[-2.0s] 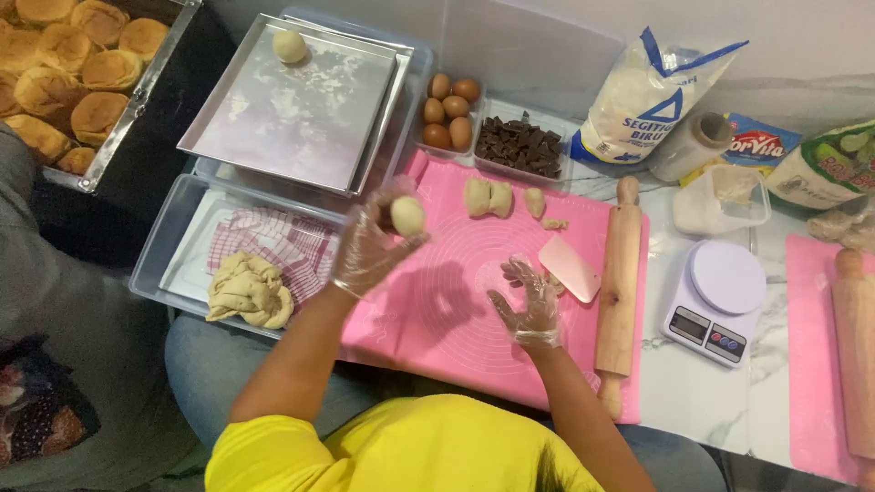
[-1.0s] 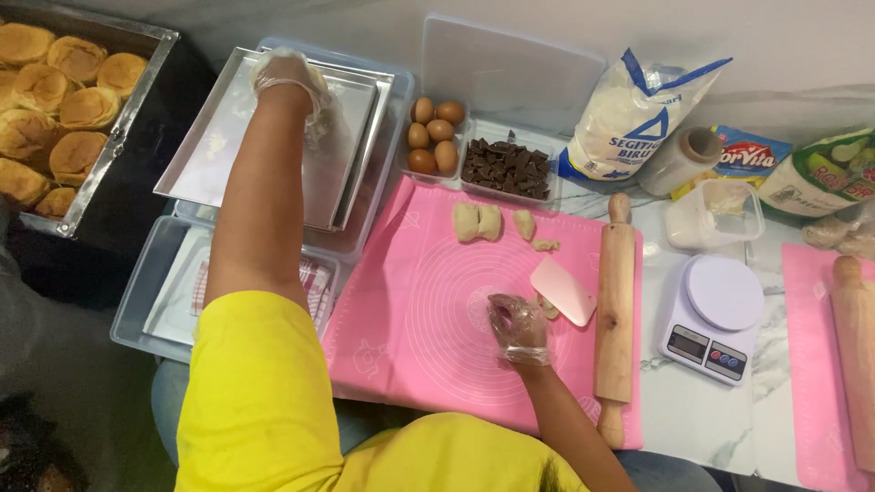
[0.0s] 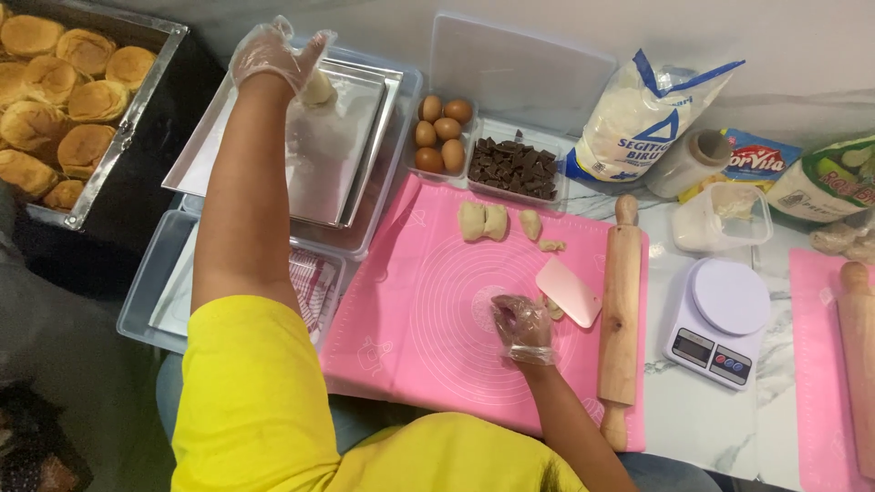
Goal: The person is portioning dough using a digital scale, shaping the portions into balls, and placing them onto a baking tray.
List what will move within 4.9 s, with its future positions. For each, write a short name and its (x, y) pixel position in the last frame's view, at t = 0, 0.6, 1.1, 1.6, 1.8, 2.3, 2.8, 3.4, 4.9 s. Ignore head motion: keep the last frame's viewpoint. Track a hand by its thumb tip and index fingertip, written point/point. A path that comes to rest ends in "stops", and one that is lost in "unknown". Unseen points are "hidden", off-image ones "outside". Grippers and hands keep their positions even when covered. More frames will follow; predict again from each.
left hand: (327, 31)/(287, 27) (314, 86)/(303, 87) (291, 104)/(267, 54) (292, 87)/(260, 45) (290, 84)/(266, 56) (283, 90)/(257, 48) (379, 150)/(353, 112) (471, 258)/(468, 216) (497, 234)/(492, 212)
right hand: (492, 310)/(496, 301) (491, 312)/(495, 302) (493, 312)/(497, 303) (498, 312)/(503, 302) (539, 294)/(508, 302) (530, 295)/(509, 300) (492, 309)/(491, 301) stops

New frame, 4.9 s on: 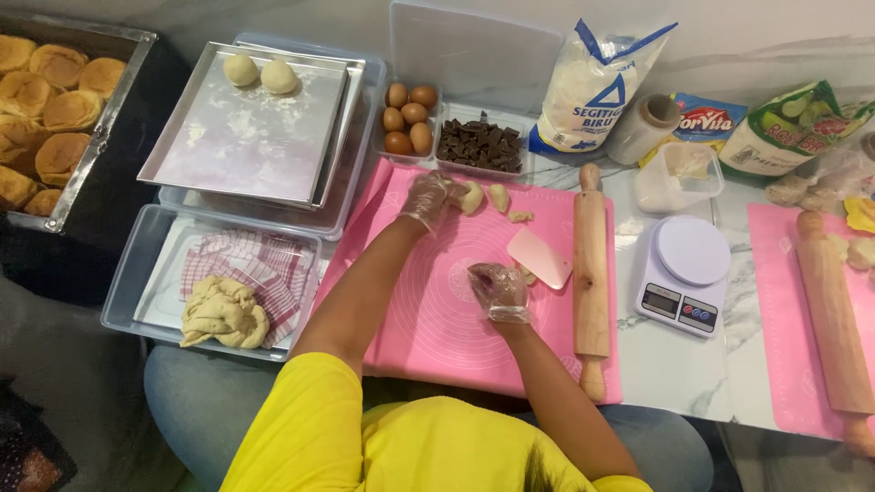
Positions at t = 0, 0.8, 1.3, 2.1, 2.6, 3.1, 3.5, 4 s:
small dough piece: (450, 193) (447, 188) (430, 191) (718, 241) (726, 261) (733, 279) (738, 292) (781, 284)
left hand: (468, 208)/(462, 187) (462, 187)/(459, 188) (433, 186)/(433, 170) (438, 303)/(433, 270) (439, 305)/(436, 276) stops
right hand: (470, 276)/(469, 270) (469, 276)/(467, 268) (473, 270)/(480, 256) (689, 227)/(729, 218) (676, 330)/(681, 312) (688, 312)/(701, 316) (718, 286)/(724, 276) (765, 274)/(802, 275)

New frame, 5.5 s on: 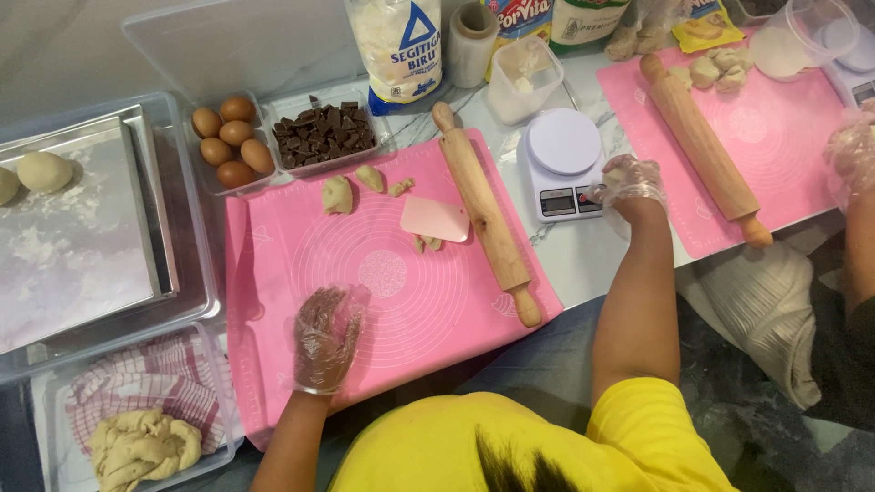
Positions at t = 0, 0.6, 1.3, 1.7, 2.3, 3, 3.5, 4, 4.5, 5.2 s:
small dough piece: (617, 176) (625, 166) (635, 154) (635, 153) (603, 130) hidden hidden hidden hidden hidden
white digital kitchen scale: (566, 164) (566, 164) (566, 164) (566, 164) (566, 164) (560, 180) (564, 181) (549, 199) (547, 201) (550, 178)
right hand: (590, 205)/(602, 176) (587, 195)/(600, 177) (613, 151)/(626, 146) (616, 149)/(625, 142) (571, 136)/(594, 115) (550, 171)/(579, 167) (599, 187)/(610, 161) (592, 194)/(577, 172) (586, 188)/(559, 182) (562, 207)/(537, 176)

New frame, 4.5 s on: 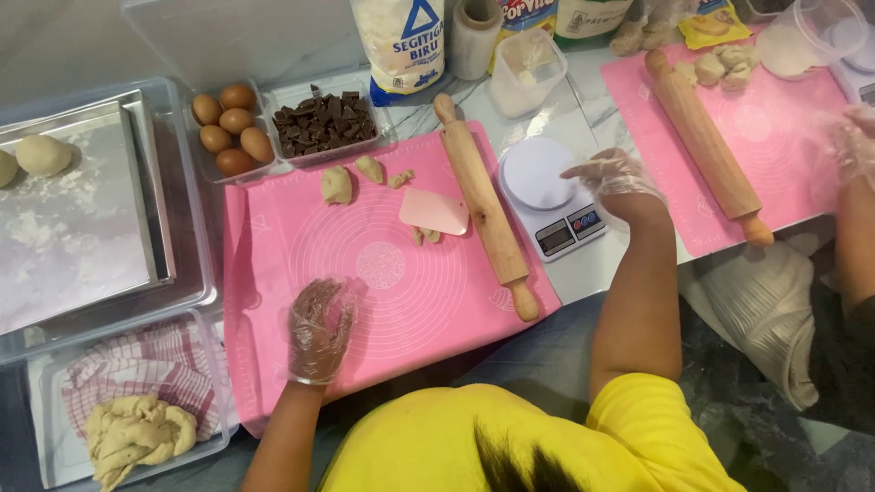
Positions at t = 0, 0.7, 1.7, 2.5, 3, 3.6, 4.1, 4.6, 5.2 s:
small dough piece: hidden hidden hidden hidden hidden (613, 148) hidden hidden (679, 161)
white digital kitchen scale: (551, 195) (554, 173) (556, 172) (556, 172) (556, 172) (556, 172) (553, 171) (563, 196) (574, 206)
right hand: (590, 183)/(564, 176) (566, 202)/(541, 170) (586, 205)/(591, 188) (619, 171)/(620, 167) (617, 147)/(612, 131) (624, 137)/(615, 128) (535, 134)/(565, 101) (539, 171)/(570, 143) (725, 139)/(688, 136)

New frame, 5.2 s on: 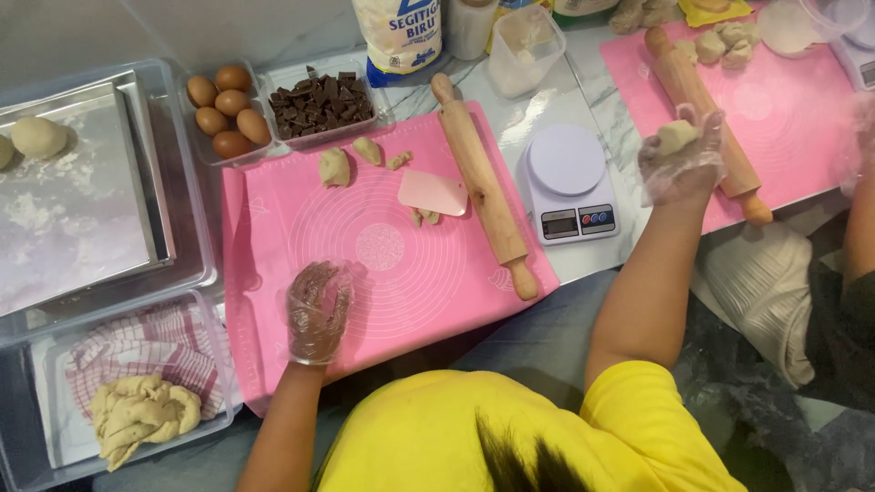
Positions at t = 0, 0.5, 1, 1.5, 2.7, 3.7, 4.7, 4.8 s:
small dough piece: (675, 137) (671, 127) (473, 203) (436, 247) (436, 247) hidden hidden hidden
white digital kitchen scale: (570, 184) (570, 184) (570, 184) (570, 184) (603, 145) (422, 249) stops
left hand: (342, 286)/(340, 271) (343, 286)/(338, 272) (351, 289)/(341, 274) (352, 289)/(342, 273) (340, 288)/(330, 272) (407, 267)/(403, 252) (415, 285)/(383, 226) (420, 288)/(385, 228)
right hand: (722, 114)/(685, 112) (698, 110)/(670, 125) (461, 225)/(453, 193) (427, 233)/(430, 176) (567, 139)/(620, 97) (451, 258)/(466, 155) (441, 252)/(481, 171) (475, 223)/(495, 162)

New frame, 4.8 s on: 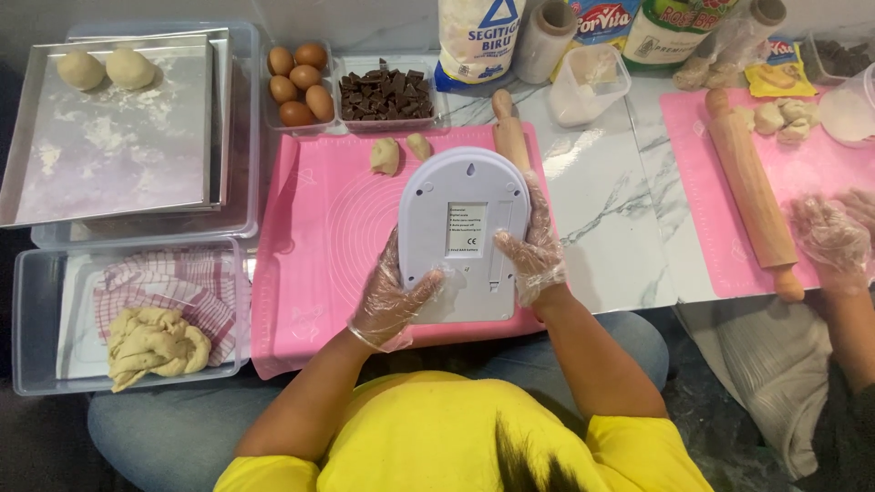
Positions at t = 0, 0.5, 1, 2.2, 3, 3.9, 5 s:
white digital kitchen scale: (462, 236) (469, 242) (457, 235) (436, 226) (450, 234) (447, 233) (454, 236)
left hand: (447, 276)/(426, 212) (450, 280)/(428, 214) (441, 268)/(419, 205) (421, 258)/(391, 201) (437, 272)/(401, 203) (433, 270)/(400, 203) (440, 270)/(407, 201)
right hand: (510, 229)/(542, 176) (509, 222)/(534, 183) (482, 218)/(519, 139) (477, 272)/(511, 184) (481, 247)/(500, 182) (476, 249)/(505, 184) (465, 240)/(508, 176)

